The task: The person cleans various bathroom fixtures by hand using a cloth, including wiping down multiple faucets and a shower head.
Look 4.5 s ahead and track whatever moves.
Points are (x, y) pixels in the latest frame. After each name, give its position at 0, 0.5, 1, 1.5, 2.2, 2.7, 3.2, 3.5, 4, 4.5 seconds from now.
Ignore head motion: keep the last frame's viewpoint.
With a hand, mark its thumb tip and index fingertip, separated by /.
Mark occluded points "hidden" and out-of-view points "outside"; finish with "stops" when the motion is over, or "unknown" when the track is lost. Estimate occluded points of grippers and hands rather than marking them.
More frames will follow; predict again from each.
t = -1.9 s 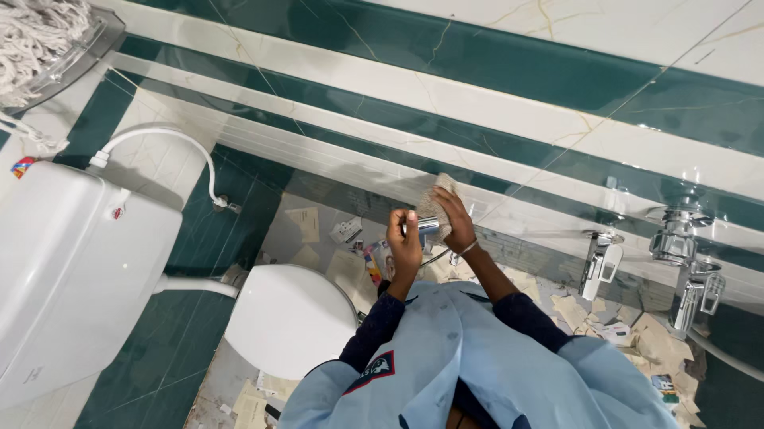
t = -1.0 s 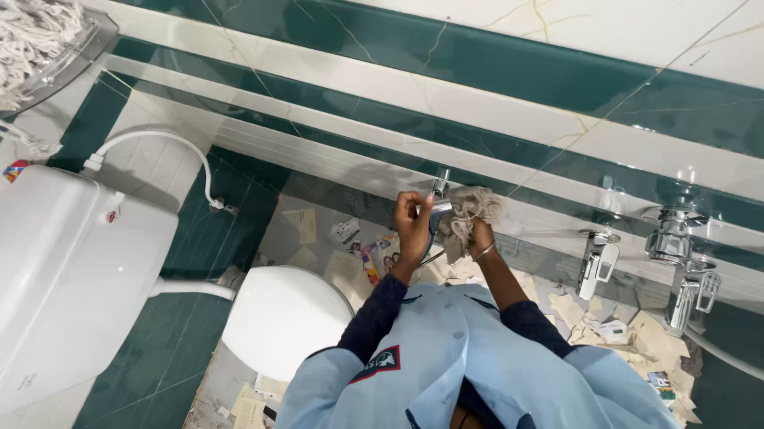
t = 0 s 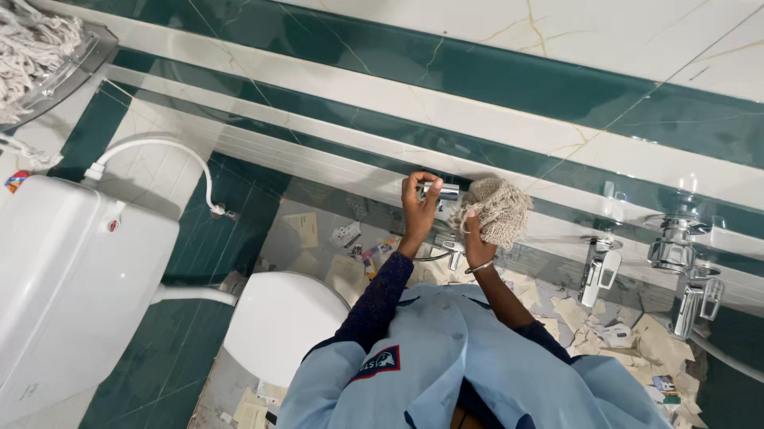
beige woven cloth: (495, 209) (412, 198) (437, 197) (442, 210) (455, 223) (576, 315) (603, 231) (598, 238) (603, 239) (598, 228)
chrome hand sprayer: (442, 191) (447, 192) (453, 193) (458, 193) (484, 200) (498, 245) stops
left hand: (440, 182)/(433, 183) (427, 209)/(425, 200) (426, 199)/(428, 195) (437, 195)/(439, 187) (450, 192)/(451, 180) (483, 281)/(487, 274) (560, 283)/(561, 260) (558, 268)/(533, 241) (661, 298)/(650, 243) (661, 286)/(652, 234)
right hand: (470, 216)/(470, 207) (422, 204)/(423, 174) (431, 193)/(457, 171) (431, 214)/(455, 198) (442, 208)/(438, 206) (565, 312)/(564, 308) (564, 265)/(598, 251) (604, 257)/(631, 236) (608, 264)/(650, 238) (619, 247)/(633, 228)

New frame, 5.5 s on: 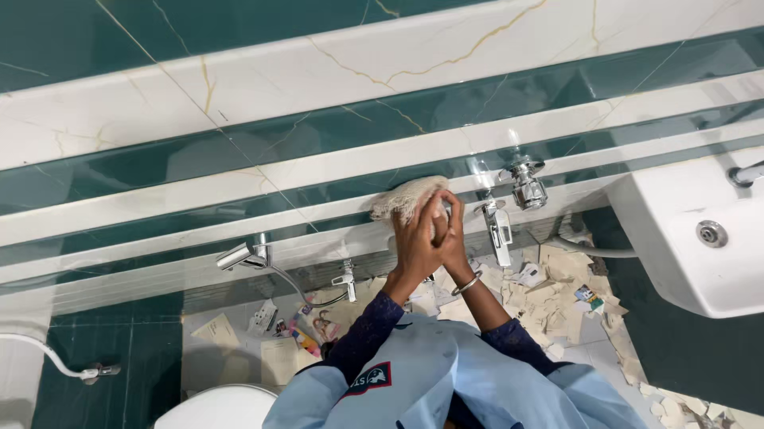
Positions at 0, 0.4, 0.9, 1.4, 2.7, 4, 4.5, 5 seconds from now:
beige woven cloth: (411, 197) (414, 194) (425, 195) (428, 238) hidden (423, 275) (417, 230) (426, 248)
left hand: (455, 231)/(436, 190) (440, 225)/(420, 187) (421, 239)/(406, 208) (427, 273)/(414, 247) (432, 287)/(420, 254) (423, 285)/(415, 272) (416, 250)/(406, 226) (409, 231)/(406, 214)
right hand: (423, 222)/(429, 198) (426, 210)/(449, 179) (409, 230)/(408, 210) (419, 261)/(416, 239) (429, 294)/(425, 255) (425, 294)/(423, 269) (419, 255)/(414, 231) (414, 235)/(410, 215)

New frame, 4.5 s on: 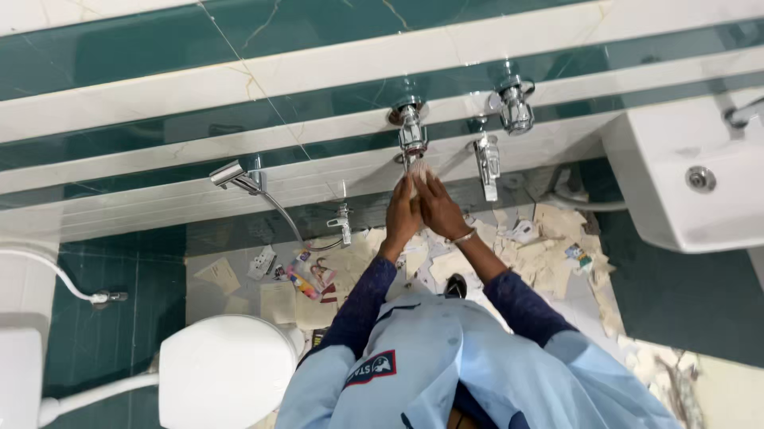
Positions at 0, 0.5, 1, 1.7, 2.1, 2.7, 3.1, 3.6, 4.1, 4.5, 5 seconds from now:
beige woven cloth: (418, 175) (426, 196) (434, 215) (432, 166) (416, 160) (429, 116) (448, 123) (434, 126) (515, 123) (506, 117) (484, 128)
left hand: (415, 197)/(407, 171) (409, 177)/(408, 159) (431, 180)/(423, 161) (438, 185)/(430, 162) (430, 195)/(414, 171) (433, 167)/(417, 139) (416, 162)/(428, 151) (456, 155)/(442, 124) (506, 151)/(512, 126) (489, 150)/(489, 134) (478, 162)/(471, 146)
right hand: (419, 201)/(415, 175) (415, 182)/(412, 160) (425, 171)/(425, 151) (431, 148)/(415, 155) (416, 169)/(416, 155) (418, 141)/(429, 113) (394, 167)/(410, 155) (475, 141)/(444, 136) (518, 149)/(522, 140) (496, 133)/(511, 106) (483, 157)/(474, 135)

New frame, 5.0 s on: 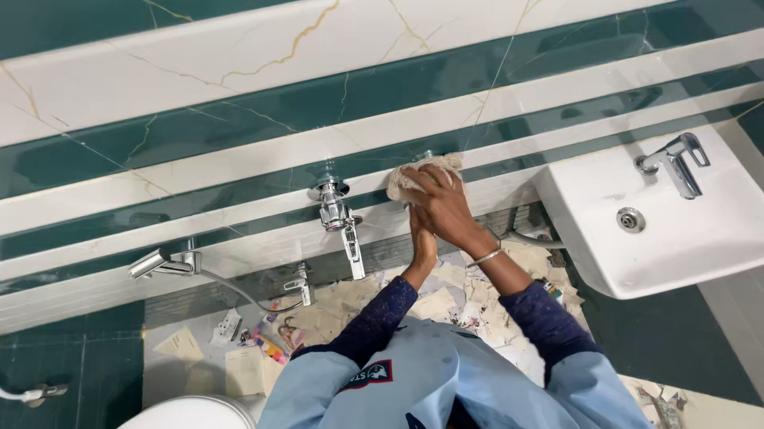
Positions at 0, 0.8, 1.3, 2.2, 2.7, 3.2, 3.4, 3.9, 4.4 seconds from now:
beige woven cloth: (418, 179) (417, 180) (434, 166) (434, 198) (436, 215) (455, 250) (420, 206) (432, 221) (426, 203)
left hand: (421, 209)/(416, 193) (471, 188)/(475, 164) (448, 187)/(416, 161) (446, 212)/(419, 199) (450, 241)/(429, 223) (449, 205)/(434, 196) (460, 213)/(434, 193) (468, 246)/(441, 219) (462, 223)/(435, 201)
right hand: (417, 209)/(403, 190) (466, 182)/(443, 174) (446, 173)/(453, 149) (437, 224)/(441, 212) (445, 248)/(445, 214) (434, 226)/(433, 214) (439, 219)/(435, 203) (438, 251)/(448, 221) (445, 220)/(444, 199)

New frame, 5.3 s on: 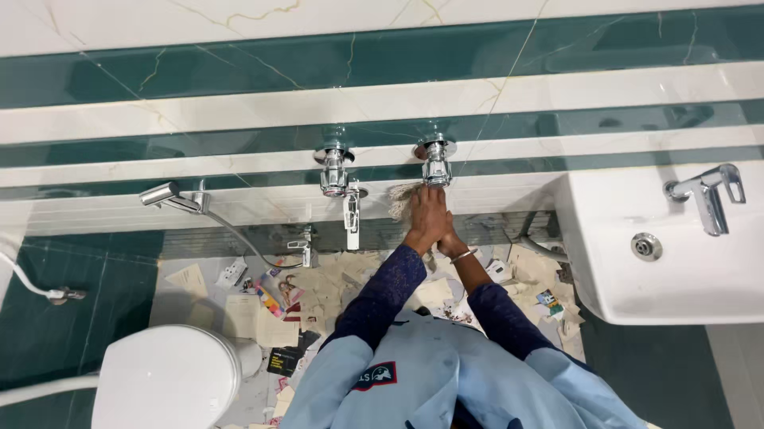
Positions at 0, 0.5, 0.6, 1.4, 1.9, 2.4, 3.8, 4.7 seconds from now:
beige woven cloth: (403, 200) (430, 200) (421, 193) (430, 206) (413, 192) (424, 207) (433, 203) (425, 202)
left hand: (452, 212)/(440, 188) (441, 209)/(421, 187) (431, 204)/(424, 192) (447, 222)/(421, 189) (456, 222)/(451, 196) (440, 229)/(413, 190) (434, 207)/(428, 185) (433, 225)/(420, 194)
right hand: (438, 203)/(422, 200) (430, 198)/(432, 188) (422, 204)/(424, 189) (442, 203)/(439, 196) (447, 195)/(428, 192) (435, 203)/(439, 190) (431, 206)/(439, 189) (427, 214)/(434, 193)

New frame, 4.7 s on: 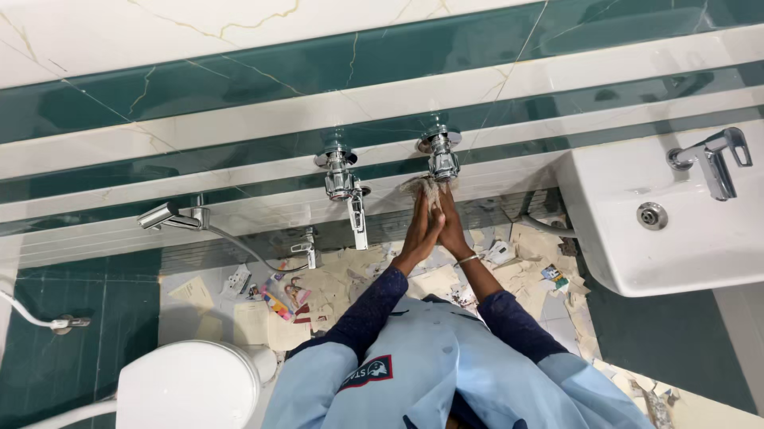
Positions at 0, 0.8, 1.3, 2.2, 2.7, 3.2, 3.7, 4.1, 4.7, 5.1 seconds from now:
beige woven cloth: (430, 194) (431, 195) (434, 193) (430, 229) (434, 234) (432, 233) (435, 232) (435, 236) (435, 230) (434, 230)
left hand: (441, 217)/(424, 187) (446, 216)/(425, 186) (443, 206)/(427, 179) (436, 245)/(430, 225) (407, 196)/(425, 189) (415, 205)/(419, 190) (428, 201)/(419, 185) (416, 192)/(427, 186) (416, 201)/(419, 186) (428, 201)/(423, 183)
right hand: (433, 206)/(438, 185) (430, 215)/(440, 189) (429, 206)/(434, 181) (429, 239)/(439, 213) (440, 208)/(436, 190) (446, 199)/(442, 188) (445, 200)/(443, 190) (441, 204)/(440, 186) (444, 202)/(440, 187) (444, 196)/(442, 185)

